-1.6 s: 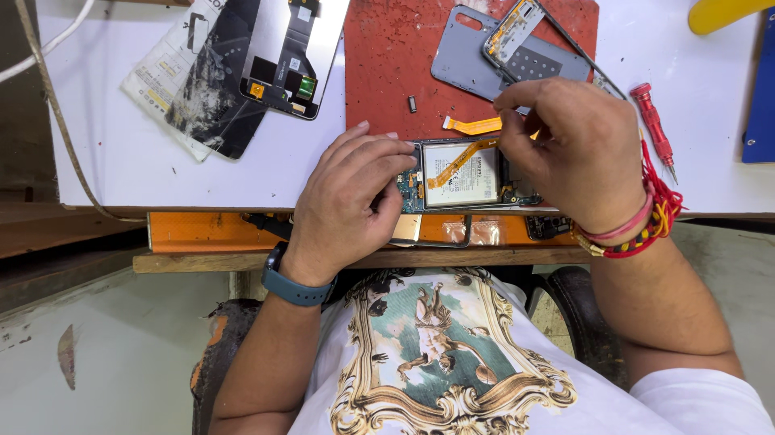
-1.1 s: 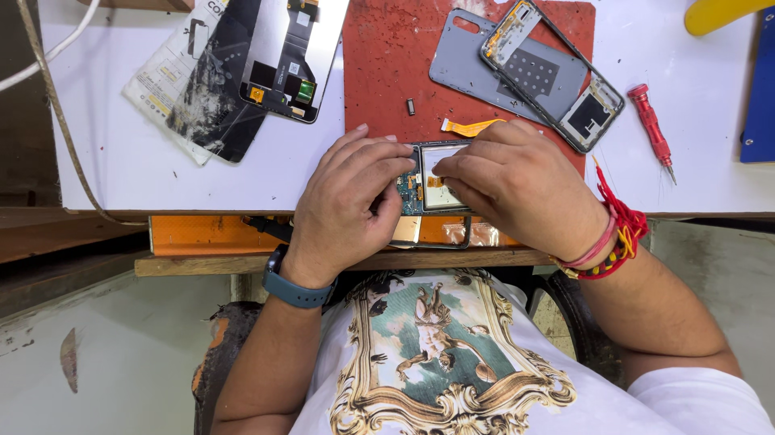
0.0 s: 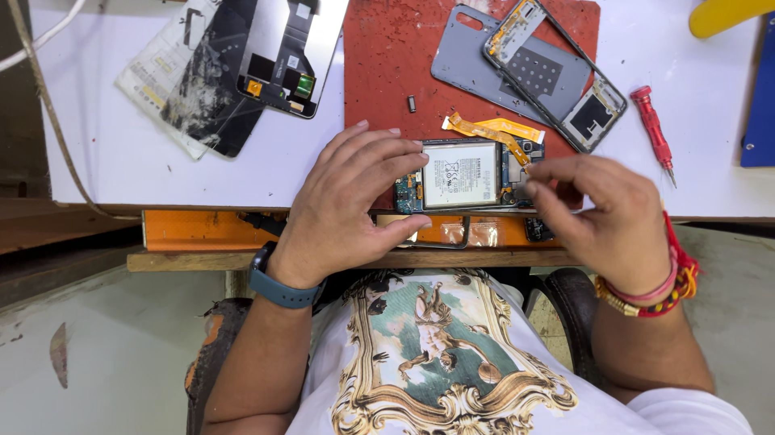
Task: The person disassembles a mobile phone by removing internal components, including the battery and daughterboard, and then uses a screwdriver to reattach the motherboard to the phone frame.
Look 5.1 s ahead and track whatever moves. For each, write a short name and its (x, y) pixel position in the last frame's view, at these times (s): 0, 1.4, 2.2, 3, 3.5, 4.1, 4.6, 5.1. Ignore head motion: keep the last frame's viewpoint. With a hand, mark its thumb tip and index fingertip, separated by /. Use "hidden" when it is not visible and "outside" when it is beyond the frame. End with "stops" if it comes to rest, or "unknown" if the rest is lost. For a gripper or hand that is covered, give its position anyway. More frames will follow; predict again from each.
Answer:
right hand: (537, 188)/(539, 176) (528, 212)/(541, 202) (526, 216)/(525, 201) (518, 212)/(523, 202) (517, 212)/(531, 203) (523, 217)/(512, 196) (512, 217)/(514, 198) (517, 210)/(521, 193)

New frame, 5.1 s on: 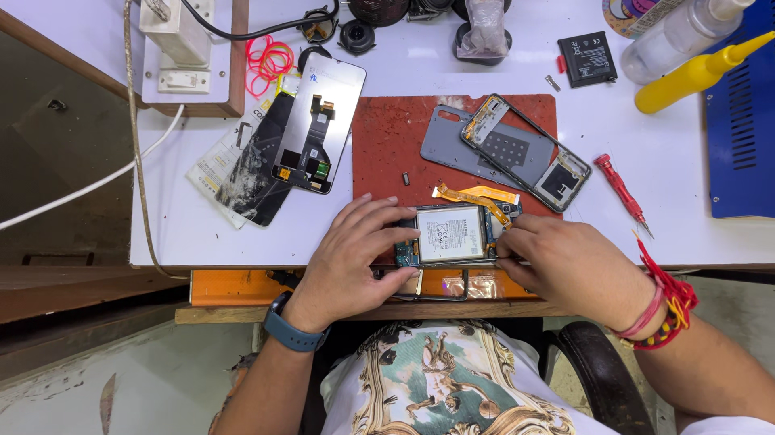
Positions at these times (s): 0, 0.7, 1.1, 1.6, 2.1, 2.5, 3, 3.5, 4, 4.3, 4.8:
left hand: (412, 271)/(415, 235) (411, 270)/(412, 234) (409, 269)/(413, 234) (407, 269)/(410, 235) (407, 271)/(411, 239) (408, 272)/(410, 238) (410, 268)/(409, 235) (408, 258)/(398, 206) (389, 260)/(389, 222) (386, 255)/(385, 221) (396, 259)/(395, 228)
right hand: (506, 265)/(509, 251) (515, 268)/(514, 251) (514, 272)/(505, 255) (502, 267)/(506, 258) (509, 263)/(511, 251) (516, 266)/(516, 249) (524, 259)/(523, 244) (541, 259)/(540, 245) (546, 263)/(546, 251) (542, 264)/(540, 251) (535, 257)/(533, 243)

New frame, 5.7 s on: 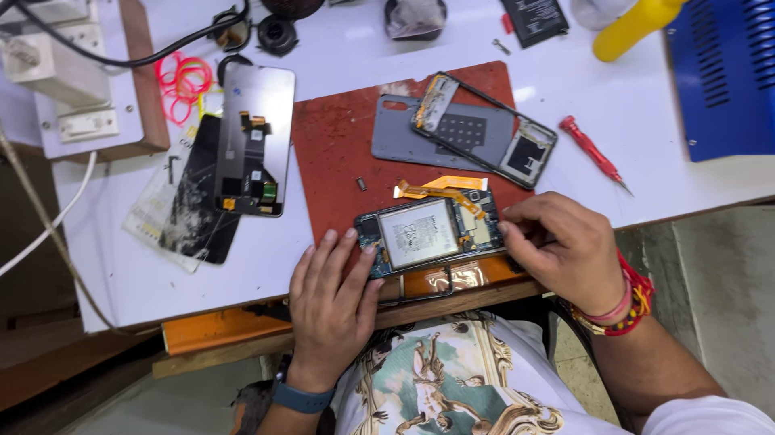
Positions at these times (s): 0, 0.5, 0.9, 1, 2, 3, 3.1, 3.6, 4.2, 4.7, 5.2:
narrow orange flex cable: (446, 193) (446, 193) (440, 187) (441, 186) (441, 186) (441, 186) (441, 186) (441, 186) (441, 186) (440, 182) (405, 186)
wide orange flex cable: (449, 181) (449, 181) (449, 181) (449, 181) (449, 181) (449, 181) (449, 181) (449, 181) (449, 181) (437, 181) (406, 190)
red screwdriver: (592, 151) (592, 151) (592, 151) (592, 151) (635, 142) (483, 240) (481, 226) (498, 210) (518, 192) (499, 182) (433, 185)
left hand: (378, 281)/(369, 248) (380, 280)/(377, 252) (377, 278)/(370, 257) (377, 279)/(368, 256) (375, 276)/(354, 258) (377, 278)/(370, 250) (377, 279)/(370, 251) (377, 279)/(374, 240) stops
right hand: (505, 226)/(510, 215) (482, 213)/(493, 192) (489, 190)/(494, 181) (497, 167)/(507, 158) (612, 161)/(631, 136) (490, 225)/(473, 226) (475, 232)/(461, 235) (477, 211)/(478, 205) (485, 208)/(494, 174) (473, 193)/(472, 169) (427, 190)/(414, 177)

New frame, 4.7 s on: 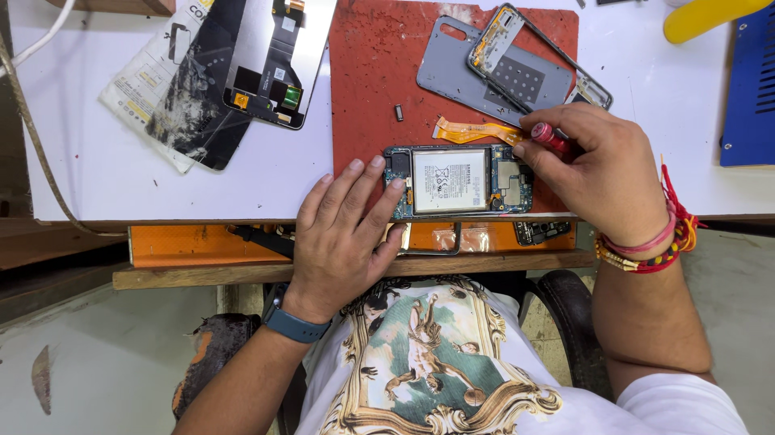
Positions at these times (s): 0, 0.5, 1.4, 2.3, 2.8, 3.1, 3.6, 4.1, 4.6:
narrow orange flex cable: (487, 130) (451, 126) hidden (390, 96) stops
wide orange flex cable: (482, 130) (448, 132) hidden (396, 83) stops
red screwdriver: (555, 141) (486, 131) (469, 131) (398, 36) (552, 110) (553, 126) (447, 129) (462, 165) (403, 195)
right hand: (519, 150)/(525, 123) (472, 137)/(462, 119) (474, 146)/(477, 120) (375, 63)/(391, 42) (555, 100)/(546, 101) (560, 124)/(564, 105) (446, 135)/(451, 106) (436, 177)/(437, 163) (410, 205)/(407, 182)

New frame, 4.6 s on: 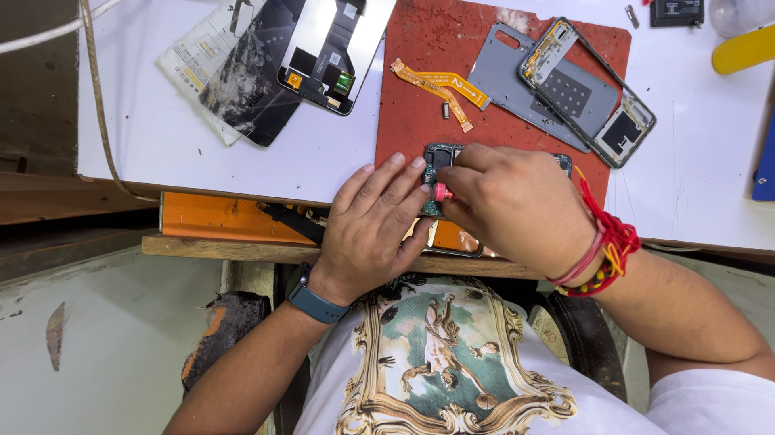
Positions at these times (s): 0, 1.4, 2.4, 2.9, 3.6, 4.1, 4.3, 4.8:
red screwdriver: (446, 192) (428, 201) (453, 211) (454, 208) (451, 204) (455, 217) (457, 224) (440, 226)
right hand: (446, 203)/(445, 181) (453, 207)/(459, 197) (445, 227)/(447, 204) (449, 226)/(447, 203) (450, 224)/(449, 199) (453, 232)/(441, 204) (449, 228)/(447, 211) (445, 230)/(450, 212)

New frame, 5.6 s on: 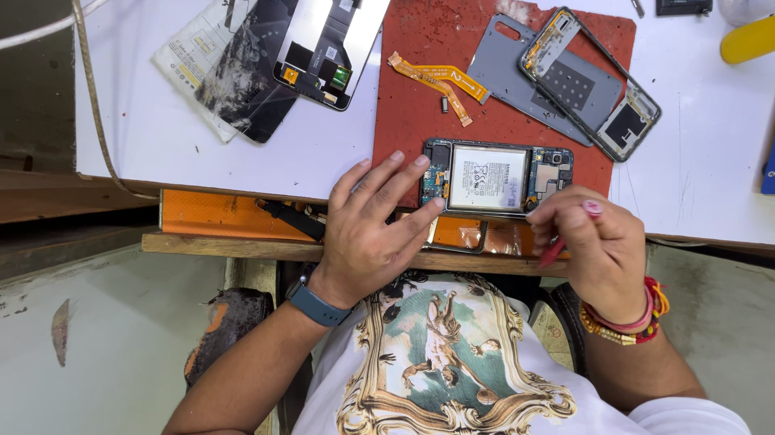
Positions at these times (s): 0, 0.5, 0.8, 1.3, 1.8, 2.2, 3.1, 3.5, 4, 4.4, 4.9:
red screwdriver: (566, 238) (582, 244) (583, 229) (562, 223) (592, 242) (602, 250) (590, 246) stops
left hand: (428, 222)/(442, 204) (430, 227)/(442, 211) (435, 228)/(440, 219) (433, 225)/(437, 216) (434, 220)/(437, 195) (439, 200)/(440, 184) (437, 197)/(432, 186) (436, 199)/(436, 183) (434, 202)/(430, 195) (436, 201)/(426, 189) (439, 193)/(435, 168)
right hand: (570, 208)/(539, 221) (621, 210)/(576, 239) (575, 205)/(552, 216) (526, 222)/(533, 200) (570, 219)/(552, 207) (583, 227)/(563, 213) (569, 226)/(552, 215) stops

